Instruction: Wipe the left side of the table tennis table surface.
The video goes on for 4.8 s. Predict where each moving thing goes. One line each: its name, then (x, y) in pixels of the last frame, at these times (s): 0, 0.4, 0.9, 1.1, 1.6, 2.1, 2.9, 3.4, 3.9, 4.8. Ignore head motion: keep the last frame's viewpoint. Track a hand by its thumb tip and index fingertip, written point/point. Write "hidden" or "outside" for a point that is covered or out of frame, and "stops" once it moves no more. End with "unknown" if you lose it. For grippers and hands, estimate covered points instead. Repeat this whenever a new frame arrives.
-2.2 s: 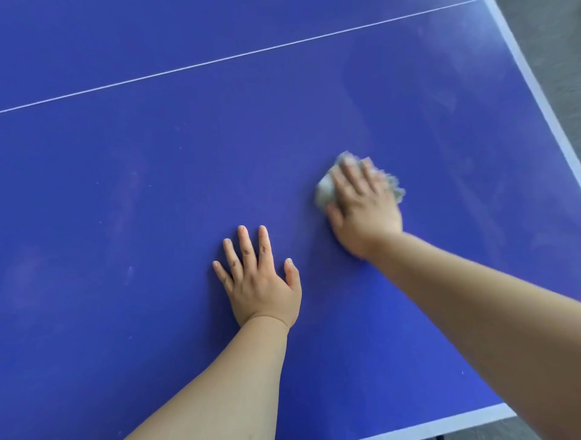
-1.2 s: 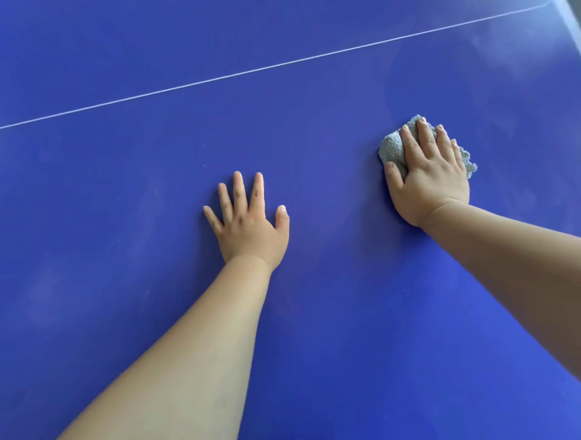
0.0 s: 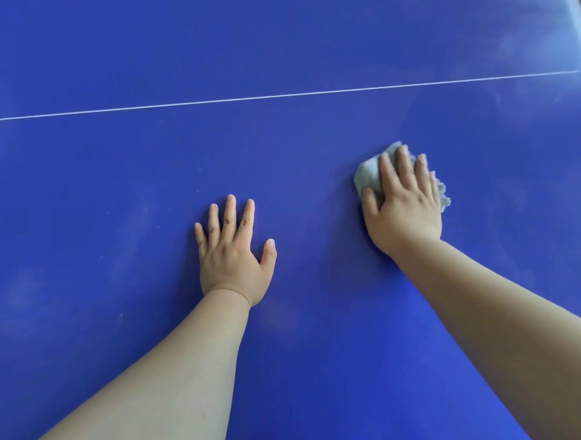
gray cleaning cloth: (399, 180) (349, 211) (339, 206) (403, 141) (400, 134) (394, 120) (301, 135) (280, 176) (251, 150) (255, 155)
left hand: (264, 240)/(244, 203) (265, 240)/(245, 202) (264, 240)/(245, 202) (266, 239)/(245, 201) (277, 166)/(259, 137) (278, 167)/(258, 135) (274, 160)/(258, 137) (227, 168)/(212, 147) (192, 179)/(178, 146) (190, 179)/(179, 148)
right hand: (370, 192)/(384, 157) (336, 235)/(326, 199) (323, 232)/(314, 196) (373, 150)/(392, 119) (369, 144)/(395, 112) (362, 134)/(384, 99) (284, 158)/(276, 130) (267, 197)/(255, 170) (241, 170)/(227, 143) (240, 176)/(230, 148)

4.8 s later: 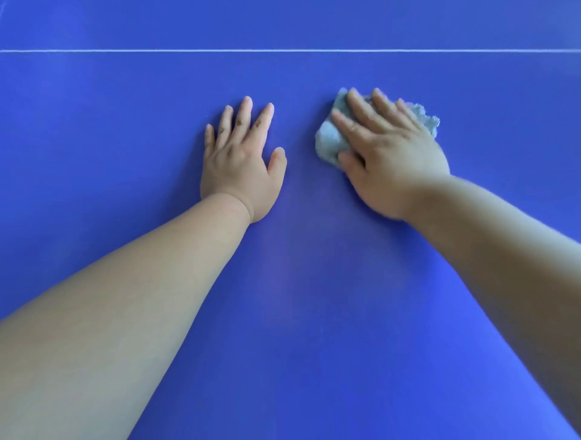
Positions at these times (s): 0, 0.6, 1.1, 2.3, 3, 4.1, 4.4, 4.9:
gray cleaning cloth: (368, 126) (364, 237) (377, 243) (355, 361) outside outside outside outside
left hand: (273, 148)/(264, 107) (274, 149)/(265, 109) (261, 332)/(265, 279) (245, 376)/(243, 314) (239, 423)/(238, 367) outside outside outside/(72, 426)
right hand: (342, 153)/(333, 113) (344, 266)/(331, 218) (351, 269)/(348, 215) (311, 399)/(323, 331) outside outside outside outside

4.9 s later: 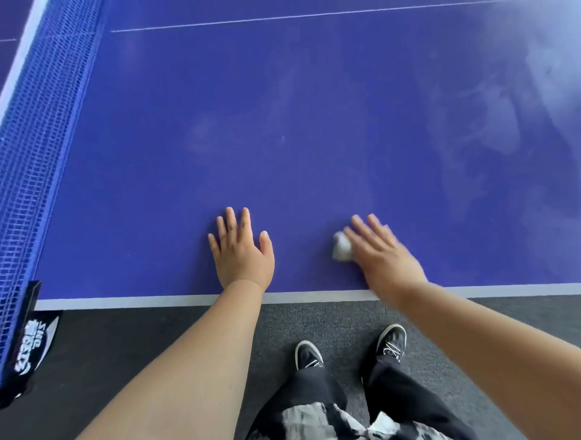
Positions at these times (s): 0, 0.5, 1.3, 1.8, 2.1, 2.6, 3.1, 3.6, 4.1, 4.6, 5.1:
gray cleaning cloth: (349, 246) (307, 254) (363, 160) (356, 177) (305, 169) (329, 112) (332, 92) (342, 77) (360, 64) (338, 50) (341, 29)
left hand: (259, 234)/(239, 211) (251, 209)/(227, 191) (251, 209)/(227, 191) (255, 206)/(234, 186) (259, 153)/(244, 135) (262, 151)/(244, 136) (261, 152)/(243, 137) (262, 154)/(244, 138) (251, 99)/(238, 84) (250, 83)/(237, 66) (251, 82)/(237, 67)
right hand: (367, 255)/(351, 227) (312, 278)/(309, 241) (353, 173)/(362, 149) (350, 193)/(352, 164) (313, 188)/(304, 159) (328, 132)/(324, 105) (327, 110)/(330, 82) (336, 91)/(336, 71) (355, 77)/(361, 55) (338, 71)/(341, 41) (343, 45)/(342, 21)

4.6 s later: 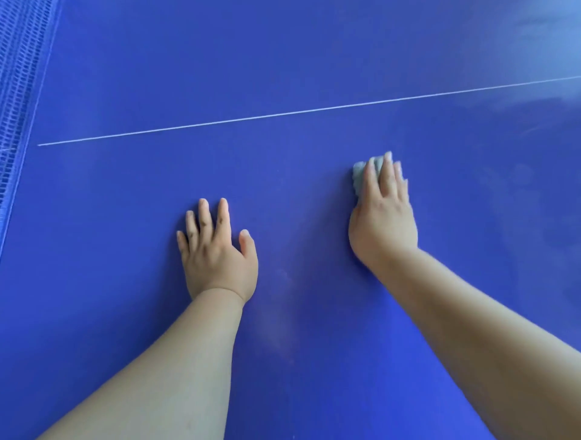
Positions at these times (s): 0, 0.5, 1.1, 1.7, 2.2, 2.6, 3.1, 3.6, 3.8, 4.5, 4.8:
gray cleaning cloth: (371, 178) (372, 139) (302, 106) (274, 146) (253, 159) (265, 235) (269, 362) (269, 400) (274, 276) (285, 331) outside
left hand: (238, 232)/(216, 203) (239, 232)/(217, 204) (237, 233)/(216, 202) (238, 233)/(216, 202) (240, 234)/(218, 203) (243, 246)/(229, 214) (210, 344)/(190, 302) (209, 344)/(188, 302) (209, 344)/(189, 302) (211, 344)/(191, 304) (207, 425)/(196, 374)
right hand: (372, 209)/(375, 162) (377, 165)/(373, 126) (317, 124)/(307, 84) (282, 160)/(253, 132) (264, 166)/(247, 142) (283, 241)/(259, 217) (295, 366)/(253, 348) (302, 402)/(249, 387) (296, 288)/(273, 265) (314, 357)/(283, 314) outside

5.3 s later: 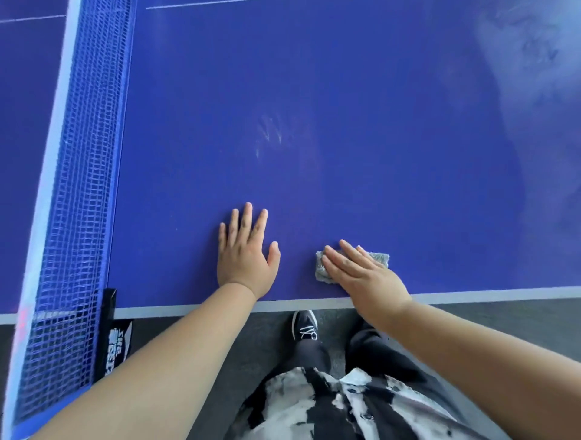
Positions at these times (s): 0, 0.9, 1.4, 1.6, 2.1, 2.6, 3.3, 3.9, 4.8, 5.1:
gray cleaning cloth: (347, 267) (355, 212) (359, 203) (288, 259) (334, 200) (341, 187) (222, 267) (235, 225) (343, 119) (238, 162)
left hand: (271, 242)/(260, 212) (269, 242)/(259, 211) (267, 240)/(259, 211) (262, 240)/(259, 212) (243, 240)/(245, 214) (223, 255)/(224, 222) (193, 254)/(196, 226) (213, 217)/(210, 190) (219, 148)/(209, 125) (215, 134)/(210, 117)
right hand: (356, 284)/(327, 260) (357, 223)/(355, 207) (364, 205)/(365, 188) (301, 265)/(293, 248) (331, 213)/(332, 191) (340, 201)/(338, 177) (227, 284)/(223, 265) (248, 236)/(232, 217) (336, 136)/(341, 114) (248, 171)/(228, 155)

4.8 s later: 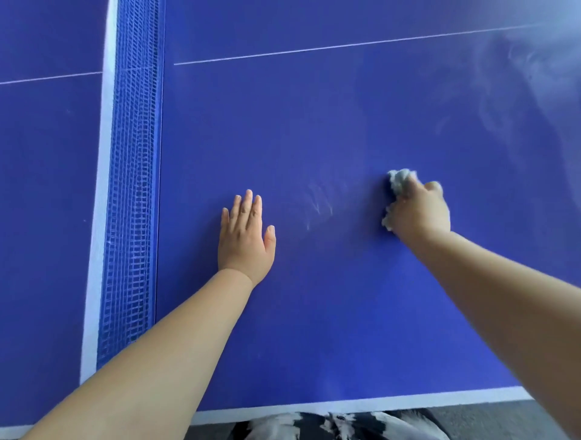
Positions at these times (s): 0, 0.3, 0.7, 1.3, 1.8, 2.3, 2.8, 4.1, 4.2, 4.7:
gray cleaning cloth: (400, 190) (288, 241) (346, 141) (338, 117) (352, 73) (324, 45) (261, 55) (166, 92) (170, 129) (218, 159)
left hand: (266, 225)/(253, 198) (263, 211)/(252, 188) (267, 162)/(251, 139) (267, 158)/(252, 137) (249, 124)/(237, 103) (248, 125)/(237, 103) (245, 127)/(230, 104) (197, 168)/(170, 145) (198, 170)/(170, 147) (197, 169)/(166, 145)
right hand: (393, 208)/(396, 183) (300, 250)/(277, 232) (347, 168)/(347, 138) (342, 135)/(341, 112) (354, 89)/(358, 65) (332, 61)/(330, 31) (265, 67)/(260, 42) (189, 96)/(160, 78) (192, 130)/(162, 120) (244, 159)/(209, 153)

